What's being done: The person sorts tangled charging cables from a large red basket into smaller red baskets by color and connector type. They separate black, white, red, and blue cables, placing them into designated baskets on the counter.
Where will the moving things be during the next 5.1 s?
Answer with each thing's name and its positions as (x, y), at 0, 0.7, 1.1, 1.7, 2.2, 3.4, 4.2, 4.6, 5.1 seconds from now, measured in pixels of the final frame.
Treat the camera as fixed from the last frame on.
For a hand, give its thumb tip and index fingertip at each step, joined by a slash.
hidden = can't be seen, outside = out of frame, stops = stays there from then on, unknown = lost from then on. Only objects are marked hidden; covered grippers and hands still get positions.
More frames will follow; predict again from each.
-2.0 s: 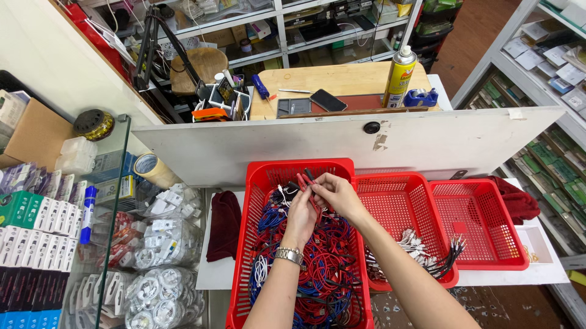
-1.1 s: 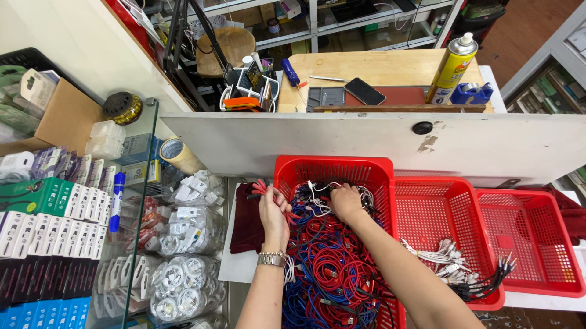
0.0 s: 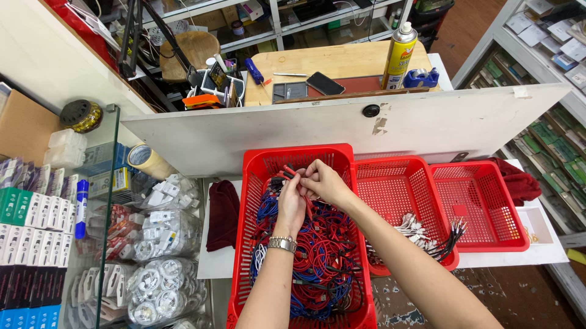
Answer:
bundle of short black and red cables: (295, 183) (288, 168) (254, 183) (250, 188) (255, 186) (258, 187) (291, 183) (290, 177) (267, 175)
short black cable: hidden hidden hidden hidden hidden (315, 187) (308, 118) (298, 175) (294, 184)
left hand: (296, 175)/(305, 172) (295, 171)/(304, 180) (260, 180)/(268, 184) (255, 184)/(262, 187) (259, 182)/(266, 183) (263, 182)/(270, 184) (292, 174)/(299, 174) (279, 164)/(293, 162) (262, 164)/(273, 167)
right hand: (303, 178)/(309, 176) (281, 170)/(279, 152) (306, 185)/(307, 185) (303, 182)/(308, 173) (296, 140)/(298, 145) (309, 188)/(321, 184) (315, 116)/(303, 115) (300, 174)/(293, 169) (312, 188)/(304, 186)

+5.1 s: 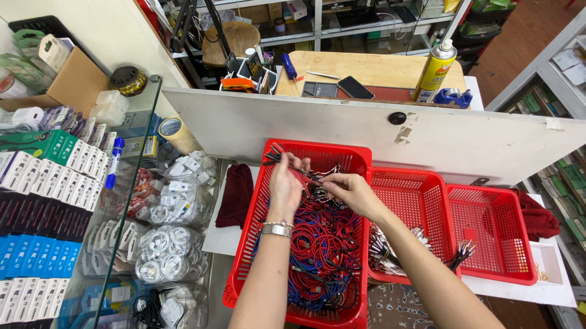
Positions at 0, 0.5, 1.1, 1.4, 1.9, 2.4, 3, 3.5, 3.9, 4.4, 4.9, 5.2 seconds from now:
bundle of short black and red cables: (286, 165) (236, 165) (317, 177) (319, 180) (283, 181) (267, 188) (301, 178) (301, 175) (311, 170) (319, 177) (293, 167) (261, 163)
short black cable: (309, 178) (304, 183) (324, 170) (326, 171) hidden hidden hidden hidden hidden hidden hidden hidden
short black cable: hidden hidden hidden hidden hidden (332, 181) (319, 154) (318, 181) (325, 170) (335, 173) (313, 184) (303, 190)
left hand: (283, 154)/(293, 159) (223, 152)/(231, 155) (325, 171)/(332, 181) (322, 175)/(328, 183) (289, 175)/(297, 178) (270, 178)/(278, 183) (301, 170)/(310, 172) (300, 165)/(314, 162) (315, 169)/(326, 173) (325, 177)/(331, 183) (291, 156)/(299, 159) (258, 150)/(264, 153)
right hand: (326, 184)/(319, 182) (367, 192)/(359, 192) (329, 174)/(328, 167) (331, 167)/(330, 161) (331, 156)/(330, 157) (331, 182)/(334, 185) (328, 156)/(325, 160) (326, 193)/(327, 200) (340, 177)/(338, 180) (336, 175)/(338, 169) (326, 189)/(318, 188) (335, 204)/(324, 203)

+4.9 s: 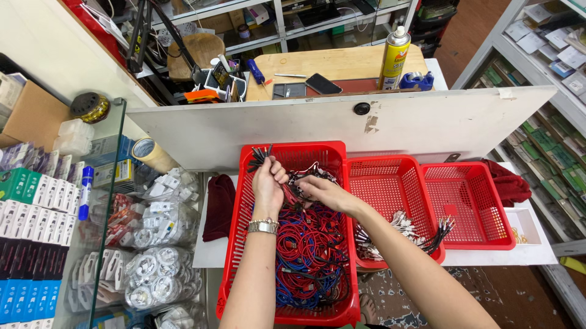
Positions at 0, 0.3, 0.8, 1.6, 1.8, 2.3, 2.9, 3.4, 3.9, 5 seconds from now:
bundle of short black and red cables: (269, 168) (238, 168) (257, 164) (291, 176) (290, 176) (291, 186) (252, 193) (273, 179) (282, 173) (287, 178)
short black cable: hidden hidden hidden hidden hidden hidden (315, 181) (299, 129) (304, 180) (308, 176)
left hand: (266, 158)/(274, 160) (232, 156)/(238, 158) (259, 159)/(266, 166) (299, 176)/(305, 184) (298, 175)/(306, 182) (300, 180)/(306, 189) (258, 186)/(264, 188) (274, 171)/(277, 177) (283, 164)/(290, 167) (289, 178)/(298, 181)
right hand: (303, 185)/(297, 185) (313, 198)/(303, 199) (324, 203)/(319, 201) (304, 173)/(303, 163) (305, 170)/(305, 156) (302, 178)/(303, 172) (312, 183)/(321, 184) (304, 129)/(303, 136) (323, 174)/(318, 180) (320, 179)/(313, 178)

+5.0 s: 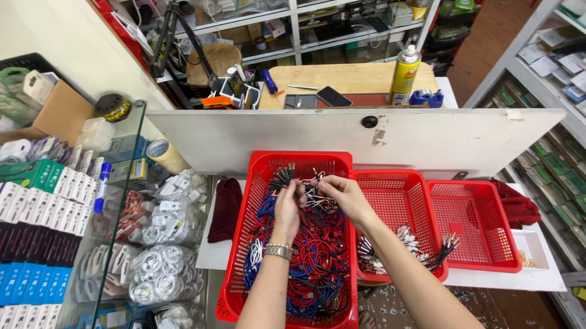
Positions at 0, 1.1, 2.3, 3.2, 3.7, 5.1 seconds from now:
bundle of short black and red cables: (289, 184) (235, 195) (276, 174) (225, 189) (297, 181) (248, 186)
left hand: (291, 184)/(299, 186) (229, 186)/(239, 191) (277, 167)/(284, 171) (213, 182)/(220, 184) (299, 178)/(307, 186) (250, 181)/(256, 187)
right hand: (321, 185)/(314, 184) (324, 186)/(324, 182) (308, 207)/(302, 206) (366, 184)/(359, 180) (314, 195)/(311, 195) (314, 195)/(319, 195)

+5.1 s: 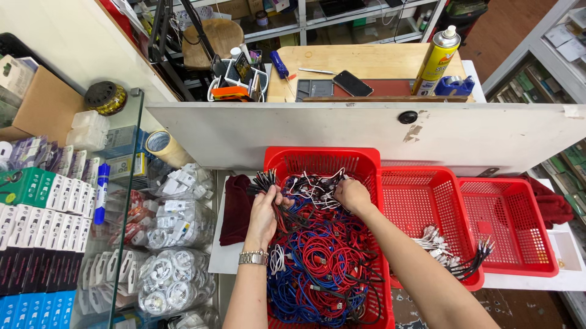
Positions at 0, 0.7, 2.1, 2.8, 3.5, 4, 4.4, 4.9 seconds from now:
bundle of short black and red cables: (269, 191) (281, 194) (309, 189) (237, 188) (236, 193) (239, 195) (268, 180) (310, 181)
short black cable: (337, 187) (328, 149) (323, 196) (312, 204) (339, 206) (327, 205) (317, 195) hidden
short white cable: (328, 180) (338, 167) hidden (329, 190) stops
left hand: (271, 185)/(279, 192) (290, 186)/(288, 198) (312, 183)/(323, 186) (224, 175)/(236, 179) (222, 182)/(234, 185) (224, 183)/(237, 186) (266, 174)/(278, 178) (310, 172)/(321, 181)
right hand: (336, 196)/(341, 195) (344, 159)/(338, 153) (329, 198)/(332, 198) (362, 212)/(349, 210) (384, 215)/(366, 205) (381, 207)/(370, 203) (343, 201)/(338, 196) (308, 164)/(308, 154)

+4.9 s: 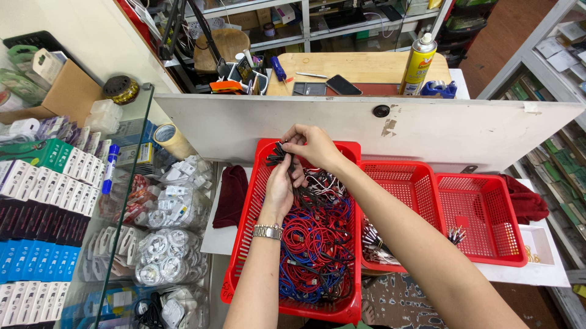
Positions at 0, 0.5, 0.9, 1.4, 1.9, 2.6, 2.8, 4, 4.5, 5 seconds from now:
bundle of short black and red cables: (287, 163) (232, 171) (221, 175) (286, 169) (282, 172) (256, 176) (258, 174) (254, 175) (258, 174) (259, 174)
short white cable: (313, 182) (313, 182) (313, 182) (313, 182) (313, 182) (313, 182) (313, 182) (313, 182) (311, 169) (314, 166)
left hand: (287, 155)/(297, 164) (221, 157)/(232, 161) (211, 163)/(222, 166) (289, 163)/(298, 171) (287, 166)/(287, 174) (259, 170)/(263, 177) (260, 168)/(264, 174) (255, 167)/(258, 174) (261, 169)/(264, 175) (262, 168)/(266, 173)
right hand: (285, 147)/(286, 139) (323, 194)/(315, 199) (345, 189)/(338, 187) (294, 163)/(295, 169) (290, 163)/(293, 157) (318, 175)/(319, 175) (316, 153)/(319, 154) (325, 159)/(322, 150) (320, 170)/(327, 165) (326, 162)/(331, 158)

